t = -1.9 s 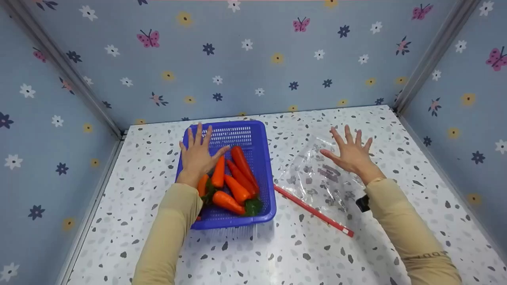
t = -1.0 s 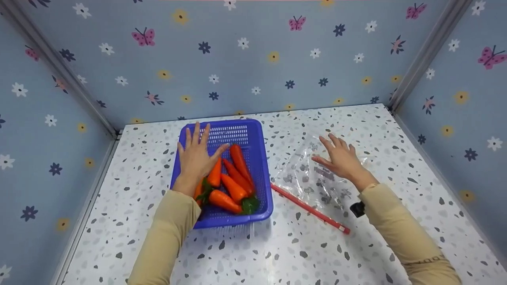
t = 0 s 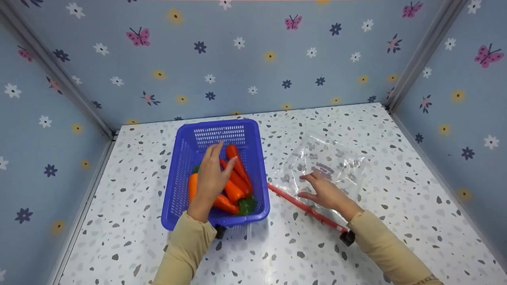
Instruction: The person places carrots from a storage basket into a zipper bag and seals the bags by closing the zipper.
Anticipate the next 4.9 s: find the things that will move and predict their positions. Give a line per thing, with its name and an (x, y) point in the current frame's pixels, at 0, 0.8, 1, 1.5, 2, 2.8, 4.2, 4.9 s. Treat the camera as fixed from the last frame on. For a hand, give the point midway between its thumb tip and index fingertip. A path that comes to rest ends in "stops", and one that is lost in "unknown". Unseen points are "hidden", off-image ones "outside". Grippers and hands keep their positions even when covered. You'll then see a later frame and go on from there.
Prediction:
clear zipper bag with red seal: (318, 176) (318, 176) (320, 177) (319, 175) (321, 170) (313, 177) (298, 171) (299, 177)
left hand: (225, 146) (237, 162) (239, 165) (247, 170) (263, 173) (283, 169) (262, 171) (266, 171)
right hand: (293, 183) (295, 197) (294, 198) (298, 190) (299, 181) (293, 177) (314, 157) (309, 158)

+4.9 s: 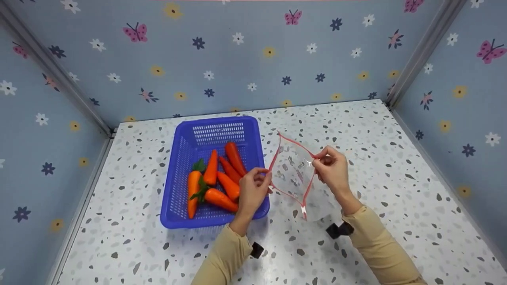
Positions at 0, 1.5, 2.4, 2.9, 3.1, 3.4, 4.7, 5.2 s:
orange carrot with green leaves: (219, 199) (219, 199) (220, 202) (218, 198) (217, 194) (219, 189) (246, 157) (261, 154)
left hand: (265, 169) (214, 182) (210, 193) (208, 191) (208, 188) (208, 182) (228, 153) (244, 149)
right hand: (309, 156) (310, 159) (310, 159) (311, 160) (311, 160) (311, 159) (303, 151) (297, 149)

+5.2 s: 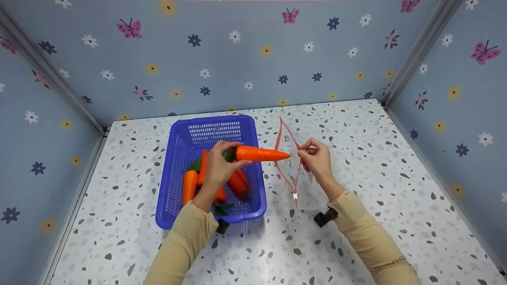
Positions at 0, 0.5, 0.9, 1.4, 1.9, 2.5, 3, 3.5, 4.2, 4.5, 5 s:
orange carrot with green leaves: (260, 154) (265, 152) (266, 156) (274, 156) (294, 161) (297, 159) stops
left hand: (241, 149) (246, 146) (250, 147) (260, 147) (269, 143) (245, 131) (224, 134) (218, 146) (222, 155) (228, 159) (234, 163)
right hand: (294, 148) (291, 145) (289, 142) stops

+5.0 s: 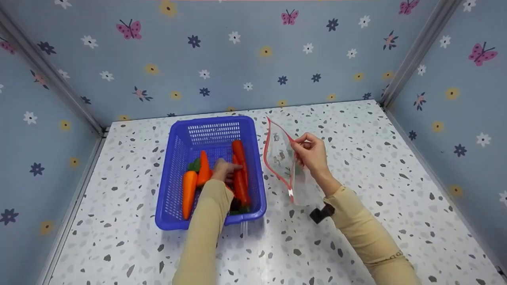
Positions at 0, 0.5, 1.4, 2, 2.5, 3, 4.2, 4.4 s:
long red-orange carrot with short green stem: (238, 180) (238, 176) (234, 167) hidden (260, 152) (269, 161) (286, 162) (287, 166)
left hand: (234, 164) (230, 157) (224, 135) (228, 123) (238, 123) (253, 134) (253, 141) (255, 141)

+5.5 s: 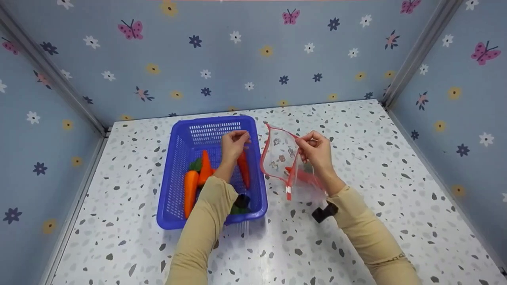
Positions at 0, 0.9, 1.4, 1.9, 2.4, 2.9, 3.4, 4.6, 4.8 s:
leafless red-orange carrot: (243, 165) (243, 165) (243, 165) (244, 163) (244, 161) (244, 162) hidden (276, 160) (276, 160)
left hand: (242, 131) (232, 139) (230, 147) unknown

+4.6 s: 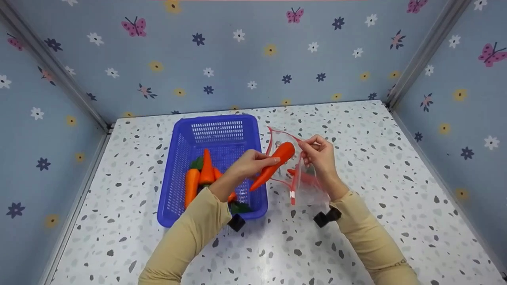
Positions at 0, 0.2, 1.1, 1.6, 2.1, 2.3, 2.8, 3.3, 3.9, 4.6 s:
leafless red-orange carrot: (274, 163) (277, 161) (290, 165) stops
orange carrot with green leaves: (219, 175) (219, 175) (219, 175) (219, 175) (219, 175) (219, 175) (219, 175) (223, 186) (223, 185) (232, 174)
left hand: (271, 159) (274, 157) (273, 140) (251, 150) (233, 166) (228, 172) (221, 184) (221, 185) (224, 191) (226, 181)

